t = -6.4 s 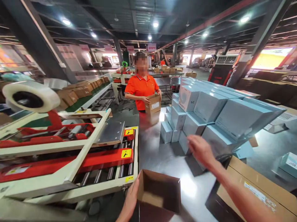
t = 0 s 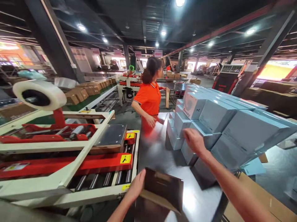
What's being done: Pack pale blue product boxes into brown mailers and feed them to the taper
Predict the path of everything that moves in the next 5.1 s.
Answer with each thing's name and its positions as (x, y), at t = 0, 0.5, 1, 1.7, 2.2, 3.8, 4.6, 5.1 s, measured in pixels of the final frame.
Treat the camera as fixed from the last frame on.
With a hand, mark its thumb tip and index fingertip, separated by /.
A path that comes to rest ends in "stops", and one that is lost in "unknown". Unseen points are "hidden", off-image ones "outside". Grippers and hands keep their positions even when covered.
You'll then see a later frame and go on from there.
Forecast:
brown cardboard mailer: (166, 196) (169, 193) (171, 190) (177, 183) (154, 147) hidden hidden hidden
brown cardboard mailer: (265, 200) (265, 200) (265, 200) (265, 200) hidden (173, 214) outside (160, 192)
pale blue product box: (207, 136) (185, 148) (178, 174) hidden hidden hidden hidden hidden
right hand: (184, 139)/(181, 137) (192, 158)/(204, 143) (196, 192)/(195, 170) (193, 187)/(186, 180) (158, 155)/(159, 145) (179, 201)/(186, 173) unknown

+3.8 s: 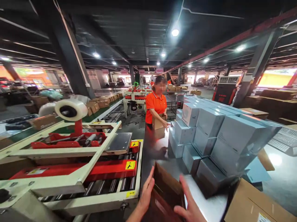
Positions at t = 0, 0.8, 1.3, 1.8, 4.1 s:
brown cardboard mailer: (167, 191) (159, 206) (160, 187) (168, 178) (152, 151)
left hand: (151, 179)/(155, 170) (151, 214)/(154, 202) (144, 175)/(146, 173) (153, 170)/(154, 170) (155, 204)/(154, 199)

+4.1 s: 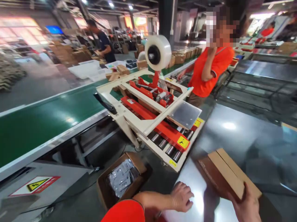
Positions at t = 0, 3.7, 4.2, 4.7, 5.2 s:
right hand: (229, 187)/(244, 181) outside outside outside outside

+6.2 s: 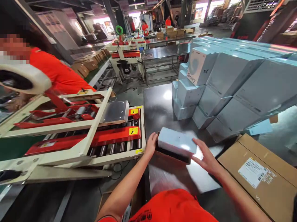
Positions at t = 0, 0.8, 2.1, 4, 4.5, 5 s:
brown cardboard mailer: (173, 155) (182, 154) hidden hidden hidden hidden
brown cardboard mailer: (258, 176) (258, 176) (247, 165) (170, 157) (169, 164) (177, 157)
pale blue product box: (274, 86) (274, 86) (274, 86) (284, 88) (175, 151) (177, 159)
left hand: (157, 134)/(157, 134) (175, 148)/(173, 135) (212, 156)/(213, 155) (154, 141)/(156, 140) (156, 140)/(160, 138) (173, 164)/(173, 158)
right hand: (192, 155)/(193, 138) (190, 162)/(188, 151) (247, 180)/(254, 173) (279, 92)/outside (193, 167)/(188, 145) (185, 160)/(187, 144)

